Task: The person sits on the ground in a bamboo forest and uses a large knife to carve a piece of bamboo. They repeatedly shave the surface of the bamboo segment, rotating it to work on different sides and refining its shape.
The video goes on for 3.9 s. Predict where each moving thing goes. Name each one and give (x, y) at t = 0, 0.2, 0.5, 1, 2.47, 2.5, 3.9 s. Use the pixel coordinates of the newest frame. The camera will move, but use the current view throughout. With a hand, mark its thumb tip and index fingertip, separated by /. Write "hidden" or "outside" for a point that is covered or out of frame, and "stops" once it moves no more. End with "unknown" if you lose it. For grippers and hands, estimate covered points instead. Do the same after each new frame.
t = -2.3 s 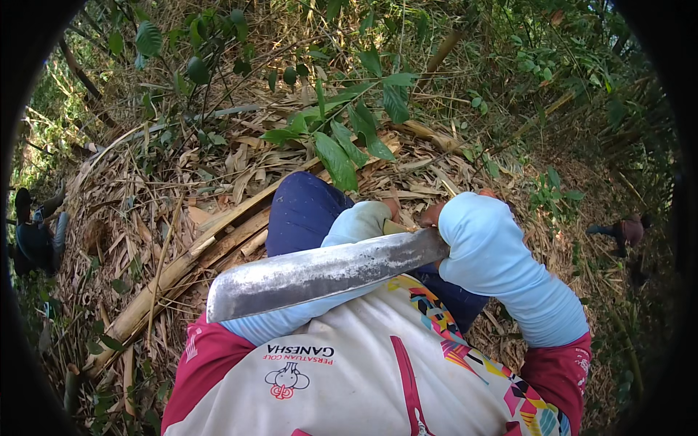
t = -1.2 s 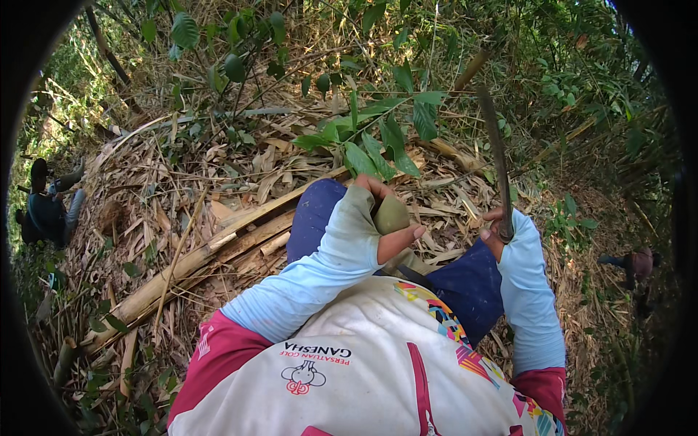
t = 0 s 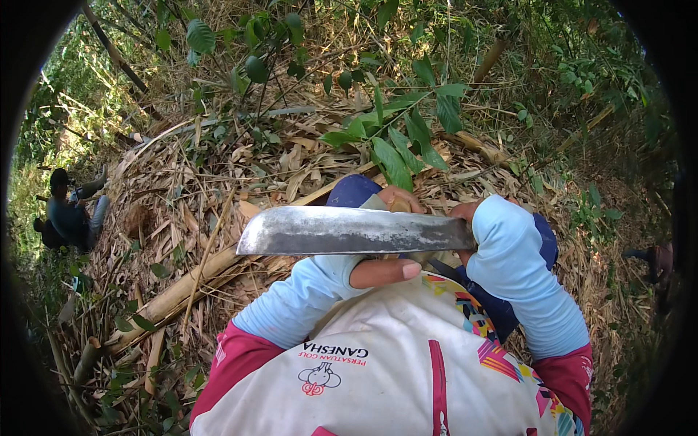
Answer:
large knife with wooden handle: (376, 232) (376, 246) (379, 272) (383, 299) (461, 166) (441, 178) (453, 178)
carved bamboo piece: (399, 205) (407, 217) (433, 236) (439, 261) (406, 267) (409, 268) (430, 278)
left hand: (424, 283)/(423, 219) (431, 311)/(429, 226) (447, 328)/(444, 242) (459, 336)/(445, 272) (447, 325)/(429, 266) (447, 328)/(432, 265) (454, 306)/(441, 256)
right hand: (458, 251)/(456, 223) (465, 257)/(459, 228) (475, 268)/(472, 241) (476, 269)/(477, 263) (506, 247)/(510, 225) (501, 253)/(504, 229) (507, 250)/(512, 226)

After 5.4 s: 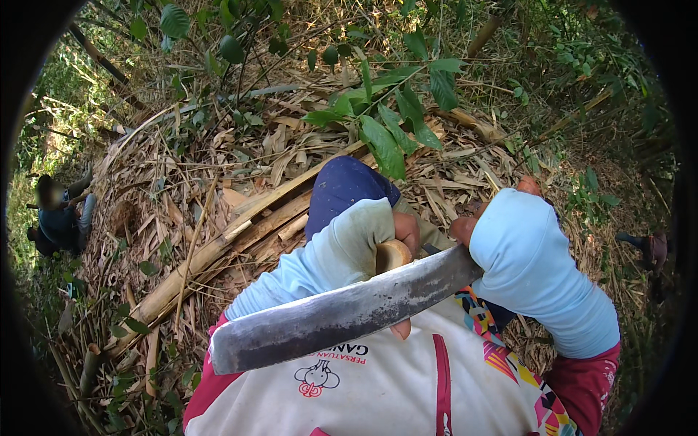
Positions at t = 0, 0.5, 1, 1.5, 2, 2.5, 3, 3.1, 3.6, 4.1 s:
large knife with wooden handle: (371, 304) (441, 127) (402, 224) (396, 301) (409, 295) (540, 138) (489, 156) (478, 173) (468, 181) (464, 181)
carved bamboo piece: (393, 257) (392, 298) (404, 264) (421, 261) (431, 257) (381, 198) (356, 184) (354, 187) (347, 190) (335, 185)
left hand: (405, 338)/(401, 276) (392, 349)/(390, 292) (425, 313)/(416, 261) (440, 329)/(433, 275) (452, 315)/(433, 275) (411, 225)/(391, 176) (370, 157)/(357, 136) (363, 159)/(354, 141) (313, 153)/(343, 144) (292, 148)/(321, 134)
right hand: (474, 256)/(471, 246) (511, 184)/(511, 167) (503, 239)/(501, 207) (498, 275)/(495, 255) (505, 269)/(504, 253) (542, 201)/(545, 177) (481, 196)/(493, 160) (471, 204)/(482, 174) (463, 211)/(473, 182) (457, 212)/(472, 182)

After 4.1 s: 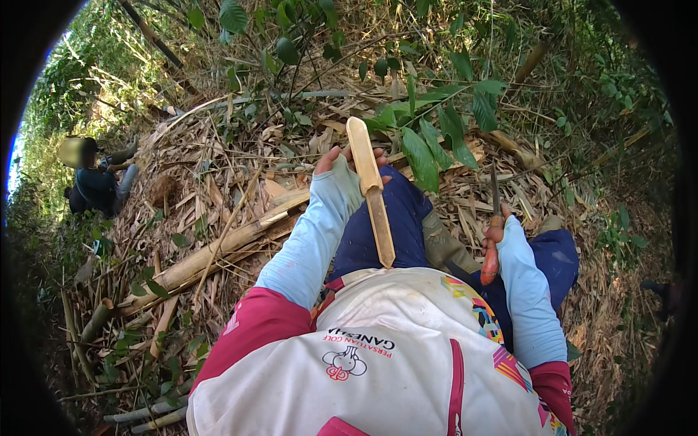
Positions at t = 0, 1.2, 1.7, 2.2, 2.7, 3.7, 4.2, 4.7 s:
large knife with wooden handle: (495, 203) (492, 202) (502, 206) (503, 203) (502, 203) (541, 170) (523, 172) (506, 171)
carved bamboo piece: (371, 189) (336, 160) (328, 167) (335, 177) (334, 181) (341, 183) (347, 181) (351, 176)
left hand: (335, 148)/(364, 140) (275, 158)/(301, 141) (286, 145)/(305, 141) (326, 145)/(333, 138) (329, 143)/(338, 133) (353, 162)/(356, 140) (364, 168)/(367, 149) (371, 169)/(371, 145)
right hand: (484, 232)/(503, 205) (480, 235)/(500, 206) (496, 229)/(512, 205) (496, 218)/(506, 198) (499, 215)/(503, 205) (508, 222)/(531, 190) (492, 231)/(505, 204) (481, 236)/(490, 223)

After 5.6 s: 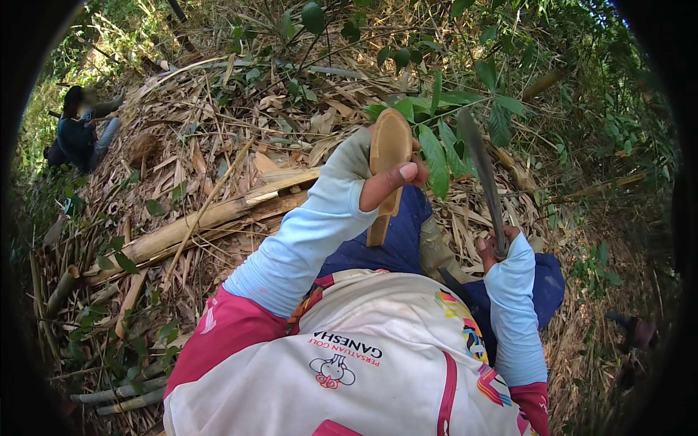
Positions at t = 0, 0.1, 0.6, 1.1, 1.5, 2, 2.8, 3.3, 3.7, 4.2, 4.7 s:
large knife with wooden handle: (489, 187) (452, 193) (489, 214) (506, 217) (504, 219) (505, 216) (505, 213) (498, 220) (503, 222) (510, 216) (511, 208)
carved bamboo piece: (388, 169) (389, 185) (411, 168) (422, 170) (426, 167) (428, 162) (431, 159) (430, 164) (432, 167) (438, 165) (440, 156)
left hand: (417, 169)/(412, 142) (418, 173)/(414, 144) (441, 206)/(429, 146) (443, 239)/(436, 150) (442, 244)/(438, 162) (443, 241)/(443, 163) (452, 229)/(437, 157) (447, 239)/(439, 161) (452, 243)/(440, 159) (460, 237)/(447, 170) (461, 226)/(446, 159)
right hand: (484, 244)/(494, 234) (484, 246)/(494, 227) (550, 258)/(553, 232) (569, 267)/(576, 236) (572, 269)/(575, 237) (572, 265)/(577, 232) (578, 262)/(578, 230) (572, 271)/(573, 238) (578, 272)/(575, 242) (586, 258)/(583, 237) (585, 249)/(586, 230)

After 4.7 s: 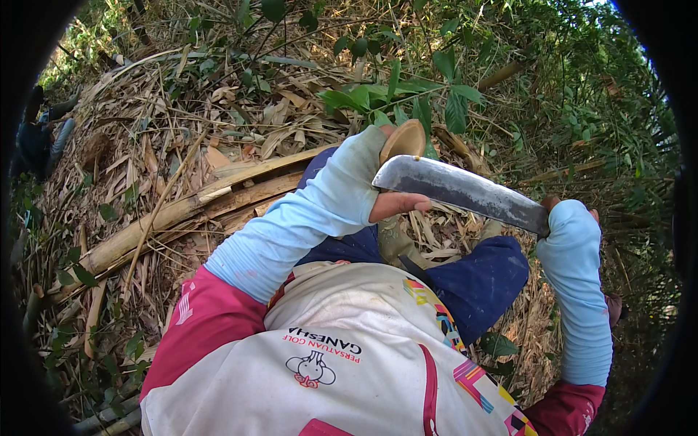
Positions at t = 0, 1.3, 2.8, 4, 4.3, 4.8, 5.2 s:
large knife with wooden handle: (472, 193) (479, 203) (485, 207) (489, 211) (488, 204) (545, 158) (487, 208)
carved bamboo piece: (402, 143) (407, 154) (416, 166) (419, 174) (414, 167) (410, 182) (409, 165)
left hand: (427, 212)/(408, 146) (427, 217)/(415, 155) (432, 235)/(422, 175) (436, 232)/(425, 179) (436, 223)/(422, 174) (439, 235)/(409, 173) (433, 224)/(409, 146)
right hand: (550, 230)/(550, 212) (563, 235)/(559, 205) (566, 239)/(564, 219) (574, 239)/(571, 217) (568, 233)/(567, 215) (560, 228)/(564, 218) (538, 257)/(545, 232)

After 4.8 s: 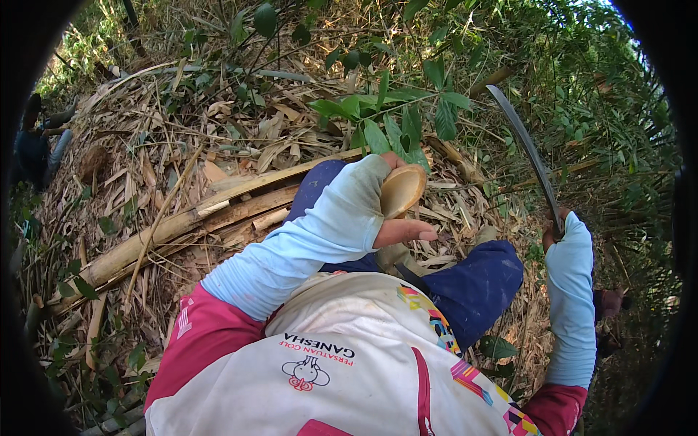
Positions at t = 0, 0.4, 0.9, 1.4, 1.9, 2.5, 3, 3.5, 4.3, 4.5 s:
large knife with wooden handle: (534, 161) (479, 213) (473, 219) (482, 217) (482, 211) (479, 216) (484, 219) (482, 206) (489, 221) (489, 222)
carved bamboo piece: (401, 193) (400, 177) (408, 170) (415, 173) (413, 171) (412, 173) (416, 181) (413, 170) (419, 186) (418, 187)
left hand: (430, 242)/(400, 184) (424, 232)/(400, 158) (432, 236)/(406, 168) (430, 230)/(412, 177) (431, 226)/(414, 176) (434, 231)/(414, 179) (434, 236)/(420, 185) (436, 220)/(425, 185) (437, 242)/(426, 188) (434, 242)/(422, 190)
right hand: (551, 229)/(555, 219) (530, 259)/(536, 233) (548, 260)/(543, 230) (554, 256)/(550, 230) (551, 242)/(552, 224) (550, 256)/(545, 233) (556, 249)/(557, 227) (558, 239)/(554, 218) (565, 249)/(563, 230) (567, 247)/(564, 231)

